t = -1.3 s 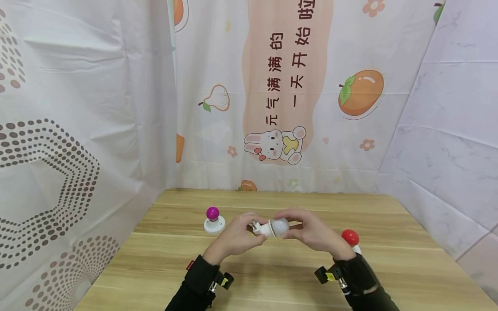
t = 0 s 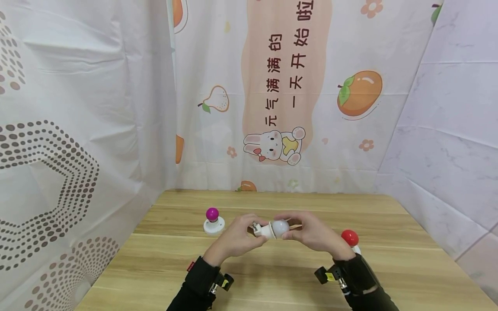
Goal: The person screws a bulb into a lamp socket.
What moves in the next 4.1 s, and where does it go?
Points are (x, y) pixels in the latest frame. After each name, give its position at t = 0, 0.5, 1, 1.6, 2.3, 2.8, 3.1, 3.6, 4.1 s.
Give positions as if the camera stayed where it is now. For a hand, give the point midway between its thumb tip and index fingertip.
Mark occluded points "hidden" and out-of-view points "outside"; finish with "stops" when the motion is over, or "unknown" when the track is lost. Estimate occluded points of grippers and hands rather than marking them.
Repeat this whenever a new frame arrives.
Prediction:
white bulb in white plug-in socket: (273, 230) (273, 226) (275, 220) (273, 217) (273, 219) (273, 225) stops
right hand: (282, 230) (281, 226) (278, 221) (277, 218) (276, 220) (278, 229) (279, 232) stops

